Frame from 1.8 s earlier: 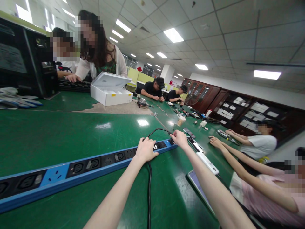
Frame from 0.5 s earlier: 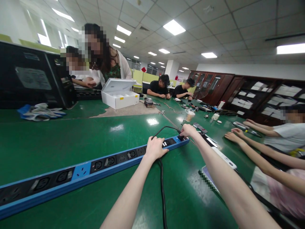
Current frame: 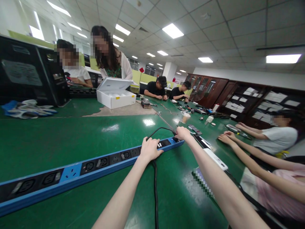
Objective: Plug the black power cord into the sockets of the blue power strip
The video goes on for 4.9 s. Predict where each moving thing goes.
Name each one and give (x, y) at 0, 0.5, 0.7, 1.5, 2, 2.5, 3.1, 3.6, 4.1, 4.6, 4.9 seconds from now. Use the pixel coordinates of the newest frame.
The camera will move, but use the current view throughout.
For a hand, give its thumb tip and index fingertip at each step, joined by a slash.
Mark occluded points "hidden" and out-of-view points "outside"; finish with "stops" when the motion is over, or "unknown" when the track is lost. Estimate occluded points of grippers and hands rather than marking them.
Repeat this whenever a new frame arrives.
left hand: (164, 151)/(161, 141) (164, 151)/(161, 141) (165, 151)/(161, 142) (164, 151)/(161, 141) (164, 151)/(161, 141) (164, 151)/(161, 142) (163, 143)/(163, 142) (164, 149)/(162, 143) stops
right hand: (177, 137)/(178, 134) (176, 137)/(178, 133) (175, 135)/(178, 133) (175, 135)/(179, 137) (175, 135)/(179, 135) (179, 136)/(182, 137) (182, 132)/(184, 133) (179, 133)/(182, 133) stops

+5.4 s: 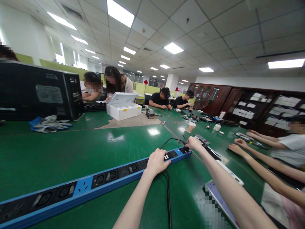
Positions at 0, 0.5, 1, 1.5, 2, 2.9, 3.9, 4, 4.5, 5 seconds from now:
black power cord: (168, 174) (166, 175) (167, 177) (166, 175) (167, 174) (167, 177) (155, 176) (154, 180) outside hidden
left hand: (170, 162)/(168, 155) (170, 162)/(168, 155) (170, 161)/(167, 155) (170, 161)/(166, 156) (170, 162)/(166, 156) (170, 161)/(166, 156) (152, 179)/(164, 180) (144, 206)/(160, 206) unknown
right hand: (187, 147)/(188, 145) (187, 147)/(188, 146) (187, 147)/(189, 145) (188, 148)/(188, 144) (188, 148)/(188, 144) (187, 146)/(190, 146) (195, 137)/(193, 136) (187, 135)/(184, 135) (98, 137)/(108, 129) outside

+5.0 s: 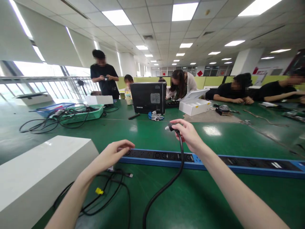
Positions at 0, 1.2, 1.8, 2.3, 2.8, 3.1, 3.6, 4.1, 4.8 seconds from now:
black power cord: (175, 177) (135, 188) (136, 183) (146, 179) (139, 185) (133, 158) (136, 161) (144, 178) (141, 188)
left hand: (129, 149)/(134, 149) (126, 148)/(129, 148) (126, 148)/(129, 148) (126, 147)/(129, 148) (121, 138)/(126, 137) (117, 201)/(120, 175) unknown
right hand: (173, 125)/(171, 123) (131, 147)/(133, 145) (131, 148)/(132, 145) (137, 146)/(139, 146) (132, 147)/(134, 145) (132, 147)/(135, 145) (134, 147)/(137, 146) (137, 147)/(139, 147) (133, 147)/(135, 146)

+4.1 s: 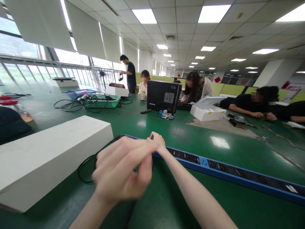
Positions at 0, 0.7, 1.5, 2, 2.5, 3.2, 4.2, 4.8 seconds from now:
black power cord: (152, 167) (148, 174) (144, 178) (143, 178) (140, 180) (140, 180) (140, 179) (141, 175)
right hand: (149, 138)/(151, 139) (146, 137)/(147, 137) (146, 138)/(146, 137) (143, 139)/(145, 137) (142, 140)/(144, 138) (143, 141)/(144, 139) (142, 140)/(144, 141) (142, 136)/(143, 137)

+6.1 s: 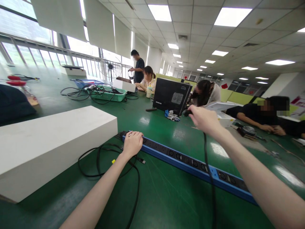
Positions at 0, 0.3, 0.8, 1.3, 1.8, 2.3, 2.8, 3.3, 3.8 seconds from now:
black power cord: (208, 169) (194, 176) (190, 177) (188, 176) (191, 179) (192, 180) (188, 176) (182, 168) (184, 171)
left hand: (142, 137)/(145, 138) (142, 137)/(145, 138) (142, 137)/(145, 138) (142, 137)/(144, 137) (154, 142)/(155, 143) (155, 144)/(158, 143) (153, 142)/(156, 141) (150, 141)/(152, 142) (150, 141)/(152, 143)
right hand: (192, 116)/(192, 112) (164, 141)/(163, 141) (160, 143)/(160, 144) (160, 144)/(161, 145) (162, 142)/(158, 143) (162, 143)/(157, 142) (160, 143)/(159, 144) stops

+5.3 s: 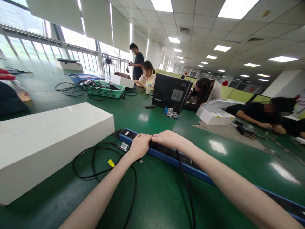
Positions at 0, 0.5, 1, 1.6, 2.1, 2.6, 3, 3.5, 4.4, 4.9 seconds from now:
black power cord: (185, 178) (186, 173) (195, 179) (194, 179) (191, 178) (191, 179) (193, 181) (190, 179) (186, 175) (221, 202)
left hand: (149, 141)/(153, 141) (150, 140)/(154, 140) (149, 141)/(153, 141) (149, 141)/(153, 140) (149, 141)/(152, 141) (149, 140)/(153, 141) (149, 140)/(153, 141) (150, 141)/(154, 141) (150, 141)/(154, 141) (176, 158)/(181, 152)
right hand: (157, 141)/(156, 141) (167, 129)/(165, 127) (177, 139)/(175, 137) (166, 146)/(166, 146) (166, 148)/(166, 148) (165, 148)/(166, 149) (164, 148)/(165, 148) (165, 145)/(164, 146) (199, 131)/(196, 127) (203, 154)/(200, 154)

